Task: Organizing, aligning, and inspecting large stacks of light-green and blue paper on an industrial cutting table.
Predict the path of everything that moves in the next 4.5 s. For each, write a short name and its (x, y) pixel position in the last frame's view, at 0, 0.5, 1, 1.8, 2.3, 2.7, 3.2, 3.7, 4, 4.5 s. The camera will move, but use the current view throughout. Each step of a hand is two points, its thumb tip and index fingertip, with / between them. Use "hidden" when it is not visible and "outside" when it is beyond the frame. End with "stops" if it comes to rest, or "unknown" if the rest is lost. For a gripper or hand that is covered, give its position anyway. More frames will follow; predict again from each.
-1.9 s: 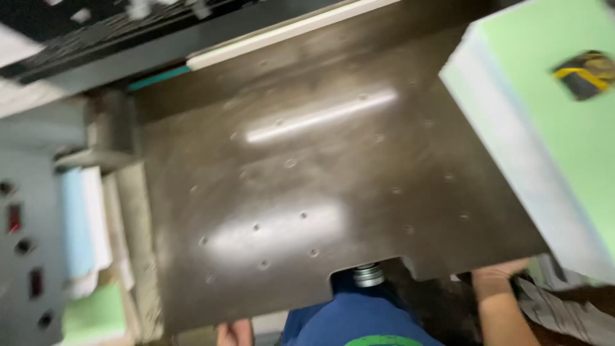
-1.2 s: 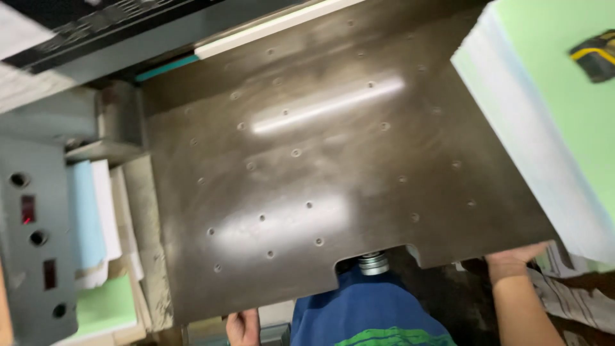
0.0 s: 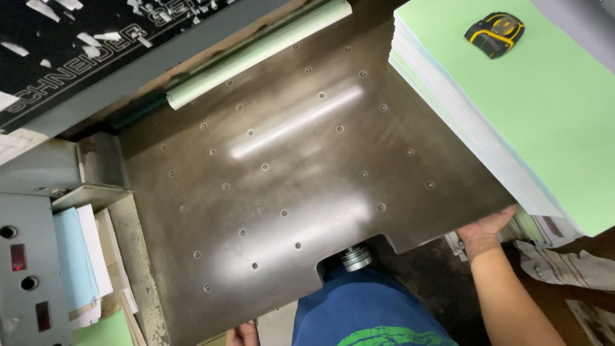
bundle of pale green paper strips: (259, 55) (259, 55) (266, 49) (223, 269) (292, 324) (314, 211) (234, 303) hidden hidden hidden
left hand: (226, 321)/(226, 307) (228, 307)/(243, 298) (253, 80)/(234, 58) (233, 269)/(214, 270) outside (256, 320)/(240, 279) outside outside (189, 208)/(168, 203) (154, 89)/(154, 85)
right hand: (516, 185)/(483, 163) (507, 198)/(467, 181) unknown

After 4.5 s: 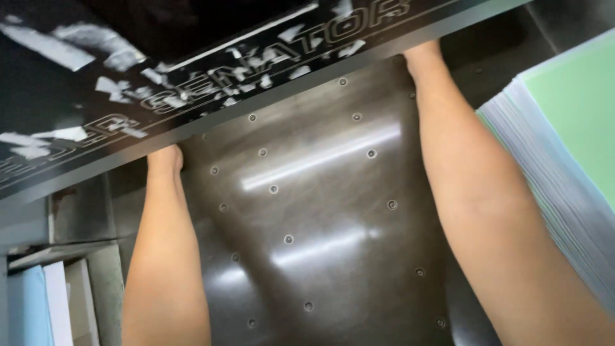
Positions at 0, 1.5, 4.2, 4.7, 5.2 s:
left hand: (157, 113)/(158, 106) (180, 271)/(200, 282) unknown
right hand: (399, 13)/(395, 12) outside/(458, 313) outside unknown

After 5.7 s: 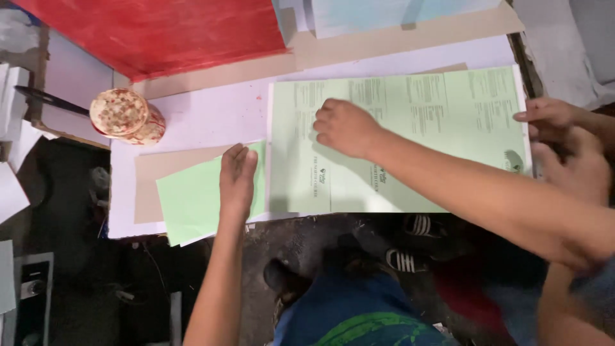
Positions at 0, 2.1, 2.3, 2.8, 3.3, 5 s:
left hand: (259, 154)/(246, 149) (106, 341)/(101, 340) (118, 323)/(115, 322) outside (46, 259)/(15, 233) outside
right hand: (333, 133)/(337, 135) (267, 279)/(261, 278) (275, 274)/(271, 274) unknown

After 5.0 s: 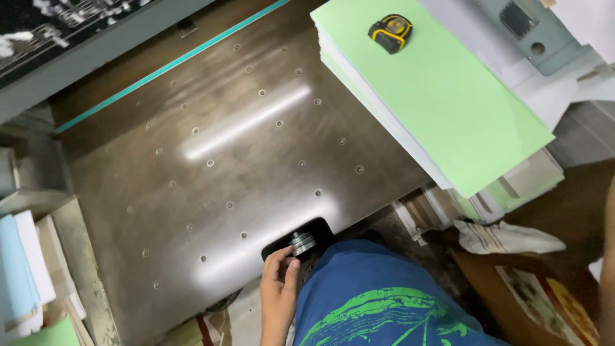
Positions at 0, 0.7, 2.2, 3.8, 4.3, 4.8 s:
left hand: (296, 262)/(292, 250) (368, 222)/(374, 210) outside unknown
right hand: (603, 29)/(587, 49) (493, 342)/(499, 329) outside outside outside outside

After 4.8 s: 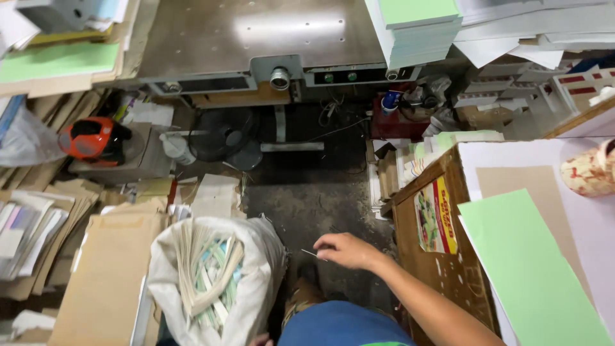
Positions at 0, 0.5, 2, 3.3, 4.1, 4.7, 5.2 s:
stack of plain green and blue sheets: (418, 12) (418, 12) outside outside (348, 84) (261, 61) (250, 40)
left hand: (275, 341)/(268, 333) (290, 147)/(290, 135) outside outside outside (191, 34)/(196, 39) (173, 22)/(164, 14)
right hand: (319, 259)/(316, 250) (336, 183)/(336, 179) (374, 40)/(381, 32) (419, 5)/(433, 4) (385, 97)/(392, 92) (296, 18)/(298, 27) (292, 7)/(301, 2)

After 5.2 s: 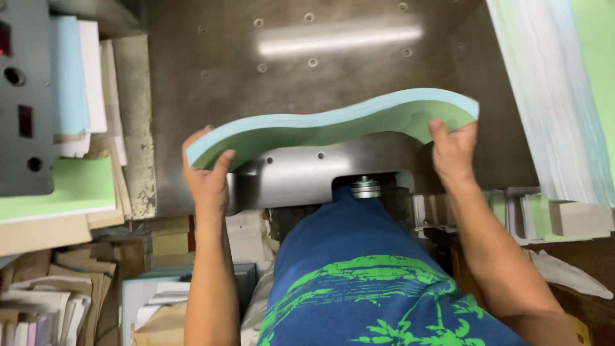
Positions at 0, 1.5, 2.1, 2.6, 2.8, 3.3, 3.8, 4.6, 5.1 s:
stack of plain green and blue sheets: (332, 125) (392, 131) (345, 135) (309, 141) (300, 131) (296, 124) stops
left hand: (232, 151)/(210, 134) (332, 114)/(307, 87) (317, 208)/(302, 174) (259, 224)/(232, 208) (227, 203)/(205, 180) (209, 178)/(201, 163) (210, 189)/(205, 174) (211, 190)/(203, 176) (218, 191)/(205, 179)
right hand: (436, 117)/(449, 102) (430, 199)/(431, 189) (389, 192)/(384, 185) (319, 220)/(315, 208) (384, 210)/(382, 198) (420, 187)/(443, 170) (434, 192)/(446, 173) (437, 195)/(445, 175) (438, 207)/(439, 189)

